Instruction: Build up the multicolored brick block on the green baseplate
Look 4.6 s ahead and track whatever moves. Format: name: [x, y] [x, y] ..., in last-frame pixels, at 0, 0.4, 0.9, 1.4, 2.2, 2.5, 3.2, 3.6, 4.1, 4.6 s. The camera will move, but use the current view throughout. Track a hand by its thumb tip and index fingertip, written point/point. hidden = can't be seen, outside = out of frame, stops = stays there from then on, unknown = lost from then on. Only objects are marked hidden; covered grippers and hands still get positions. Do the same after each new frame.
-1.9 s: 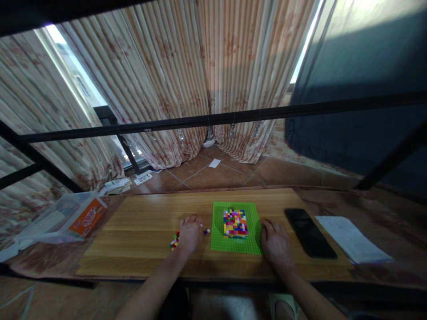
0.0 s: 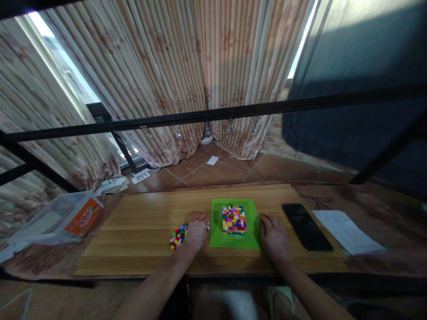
left hand: [206, 225]/[211, 228] [200, 227]/[208, 223] [190, 238]/[197, 232] [200, 235]/[204, 233] [195, 226]/[199, 227] [206, 228]/[210, 230] [193, 233]/[198, 229] [196, 229]/[200, 227] [199, 225]/[199, 224] [199, 223]/[203, 219]

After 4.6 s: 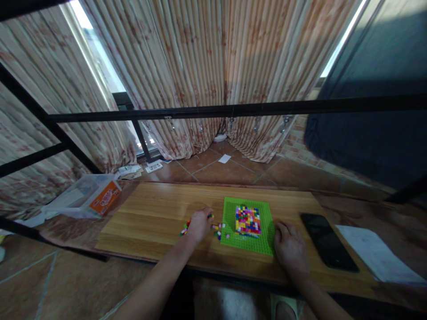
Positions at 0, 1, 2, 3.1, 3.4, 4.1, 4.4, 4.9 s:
left hand: [210, 219]/[215, 215] [214, 219]/[216, 225] [214, 227]/[222, 224] [225, 225]/[228, 224] [222, 225]/[226, 220] [203, 226]/[207, 224] [206, 224]/[208, 223] [206, 223]/[210, 223]

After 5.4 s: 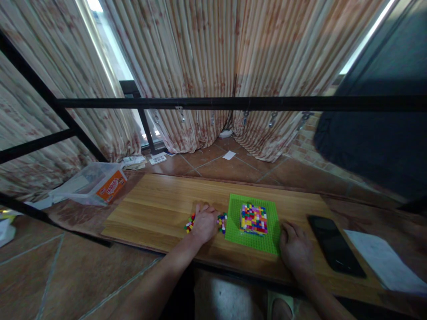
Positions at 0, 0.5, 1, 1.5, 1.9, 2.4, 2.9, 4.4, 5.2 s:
left hand: [216, 219]/[221, 219] [198, 213]/[204, 209] [206, 217]/[208, 217] [206, 216]/[210, 217] [213, 213]/[217, 214] [219, 212]/[224, 215] [218, 216]/[225, 217] [211, 215]/[214, 218] [196, 218]/[204, 216]

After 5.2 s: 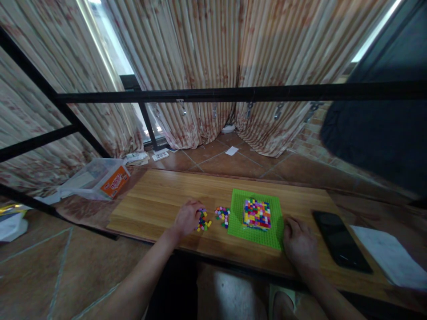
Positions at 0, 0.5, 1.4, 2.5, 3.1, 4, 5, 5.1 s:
left hand: [199, 213]/[206, 211] [205, 215]/[209, 216] [209, 212]/[210, 211] [214, 209]/[219, 212] [218, 208]/[222, 210] [185, 215]/[192, 212] [206, 229]/[209, 230] [210, 227]/[212, 228]

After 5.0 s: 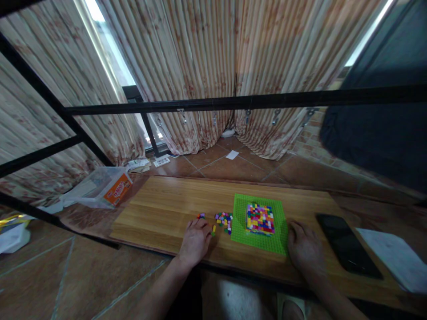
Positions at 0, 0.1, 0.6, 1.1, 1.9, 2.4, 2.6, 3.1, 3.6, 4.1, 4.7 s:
small yellow brick: hidden hidden [209, 229] [209, 229] [209, 229] [209, 229] [209, 229] [209, 229] [209, 229] [216, 223] [218, 225]
left hand: [209, 235]/[212, 236] [213, 234]/[215, 234] [204, 228]/[209, 226] [216, 224]/[217, 224] [216, 219]/[219, 223] [218, 217]/[220, 222] [220, 218]/[222, 219] [213, 215]/[216, 214] [205, 231]/[211, 226] [216, 225]/[218, 223] [199, 236]/[203, 230]

